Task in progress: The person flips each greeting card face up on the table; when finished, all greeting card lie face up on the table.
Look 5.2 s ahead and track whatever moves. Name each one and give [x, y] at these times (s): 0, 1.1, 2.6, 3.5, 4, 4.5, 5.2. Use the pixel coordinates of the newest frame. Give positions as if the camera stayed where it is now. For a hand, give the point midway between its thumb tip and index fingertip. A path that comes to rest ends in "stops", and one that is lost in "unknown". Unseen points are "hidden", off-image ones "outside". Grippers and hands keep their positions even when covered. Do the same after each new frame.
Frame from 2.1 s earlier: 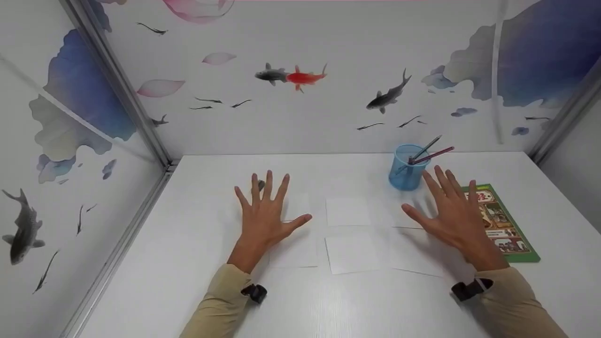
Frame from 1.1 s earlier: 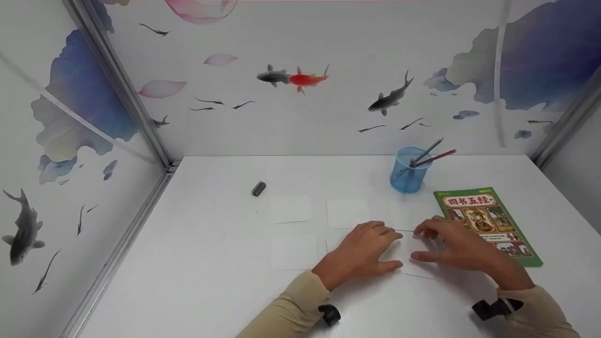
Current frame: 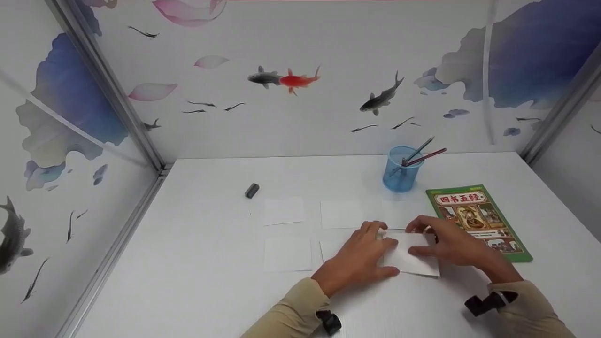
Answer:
pink carnation greeting card: [411, 253] [399, 232] [412, 251] stops
red calligraphy card (桃李满天下): [344, 257] [344, 257] [344, 257] [344, 256] [350, 237] [340, 241] [340, 229]
left hand: [401, 256] [390, 227] [353, 249] [340, 258] [348, 242] [347, 237] [332, 224]
right hand: [409, 240] [407, 223] [383, 241] [357, 253] [354, 218] [348, 230] [360, 230]

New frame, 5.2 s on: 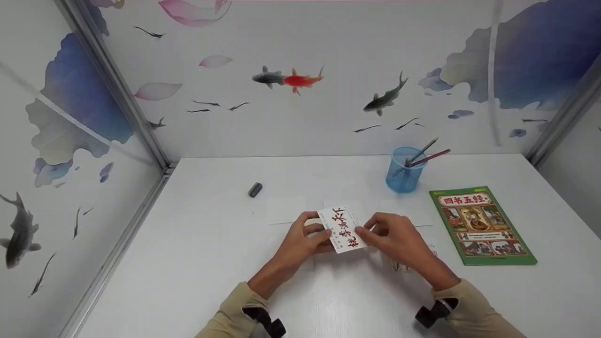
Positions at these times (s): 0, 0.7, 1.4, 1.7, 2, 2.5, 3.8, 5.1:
red calligraphy card (桃李满天下): [342, 229] [347, 255] [351, 249] stops
plum blossom greeting card: [289, 252] [289, 252] [289, 252] [289, 252] [289, 252] [289, 252] [293, 256] [293, 234]
left hand: [334, 224] [344, 235] [344, 251] [343, 249] [333, 250] [298, 251] [293, 250] [290, 225]
right hand: [362, 230] [348, 243] [354, 248] [354, 246] [351, 245] [309, 251] [304, 247] [309, 218]

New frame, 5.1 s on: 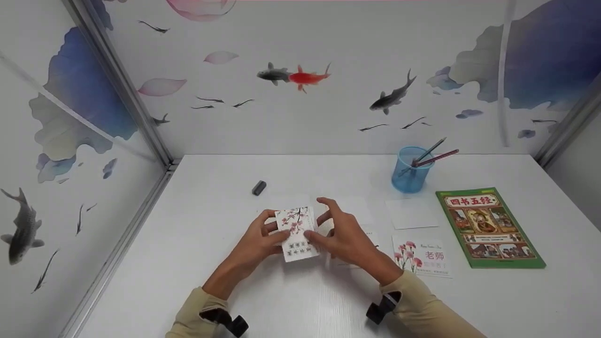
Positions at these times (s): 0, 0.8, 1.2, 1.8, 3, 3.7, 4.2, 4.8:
plum blossom greeting card: [298, 234] [296, 246] [293, 251] stops
red calligraphy card (老师您辛苦了): [413, 214] [413, 214] [413, 214] [413, 214] [413, 214] [410, 205] [403, 206] [404, 216]
left hand: [295, 224] [292, 231] [287, 242] [295, 241] [403, 220] [411, 210] [405, 207] [390, 198]
right hand: [314, 218] [305, 239] [307, 255] [308, 247] [413, 215] [422, 190] [406, 199] [413, 200]

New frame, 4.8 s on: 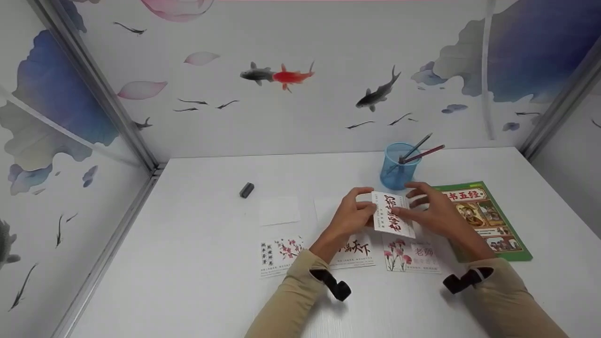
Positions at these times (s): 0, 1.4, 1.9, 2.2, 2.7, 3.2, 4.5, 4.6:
red calligraphy card (师恩难忘): [334, 210] [334, 210] [334, 210] [334, 210] [334, 212] [335, 195] [331, 203] [331, 203]
left hand: [378, 197] [396, 227] [362, 215] [332, 211] [327, 215] [339, 196] [320, 197] [321, 197]
right hand: [401, 197] [414, 211] [393, 207] [361, 207] [355, 207] [346, 194] [354, 195] [352, 195]

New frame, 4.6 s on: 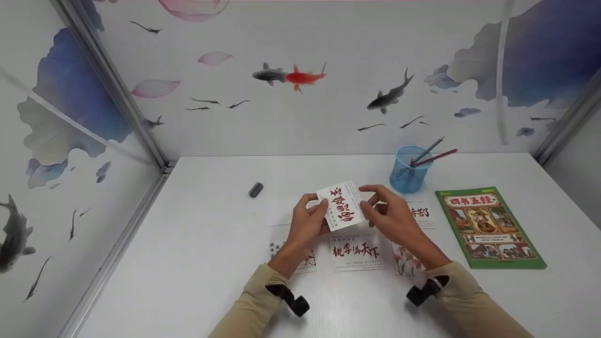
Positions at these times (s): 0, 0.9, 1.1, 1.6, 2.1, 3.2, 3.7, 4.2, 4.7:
sunflower greeting card: [285, 211] [285, 211] [285, 211] [285, 211] [285, 211] [285, 211] [285, 211] [290, 212] [295, 204]
left hand: [330, 198] [337, 201] [337, 199] [336, 213] [339, 222] [283, 218] [284, 219] [285, 219] [295, 206]
right hand: [362, 197] [363, 204] [363, 202] [365, 212] [368, 216] [308, 208] [301, 208] [304, 213] [298, 193]

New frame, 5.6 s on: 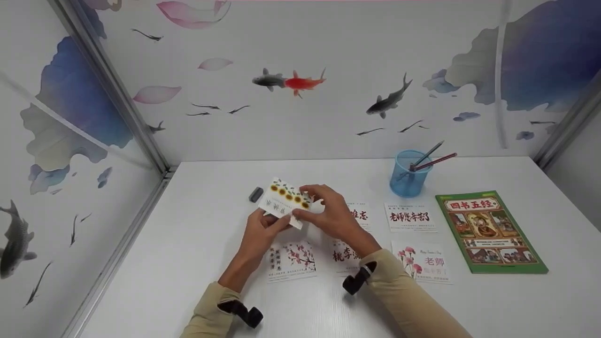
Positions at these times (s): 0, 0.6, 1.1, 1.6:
sunflower greeting card: [285, 203] [282, 212] [287, 203] [289, 218]
left hand: [293, 210] [280, 205] [275, 203] [283, 224]
right hand: [301, 202] [297, 210] [304, 210] [306, 223]

